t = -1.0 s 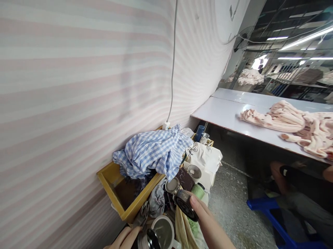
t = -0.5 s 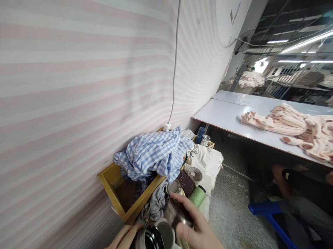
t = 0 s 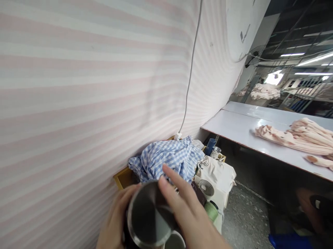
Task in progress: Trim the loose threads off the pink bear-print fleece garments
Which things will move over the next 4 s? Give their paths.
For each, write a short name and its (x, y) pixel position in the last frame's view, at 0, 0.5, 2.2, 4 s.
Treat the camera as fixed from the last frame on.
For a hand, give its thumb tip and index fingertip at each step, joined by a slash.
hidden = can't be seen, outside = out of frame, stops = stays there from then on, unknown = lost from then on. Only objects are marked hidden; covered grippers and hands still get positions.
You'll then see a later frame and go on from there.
round steel thermos lid: (151, 214) (126, 169) (117, 165) hidden
dark thermos flask: (130, 234) (130, 182) hidden hidden
white printed cup with lid: (184, 198) (180, 198) (151, 192) hidden
blue and white checked cloth: (166, 159) (166, 159) (169, 158) (153, 167)
left hand: (149, 216)/(134, 182) (135, 177)/(122, 165) (159, 148)/(157, 143) unknown
right hand: (161, 230)/(162, 182) (179, 209)/(179, 192) (159, 200)/(151, 165) (172, 167)/(172, 158)

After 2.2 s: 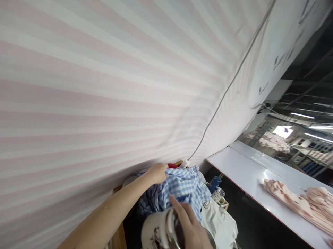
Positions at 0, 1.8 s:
blue and white checked cloth: (178, 189) (158, 193)
right hand: (165, 243)/(164, 194) (180, 201)/(182, 190)

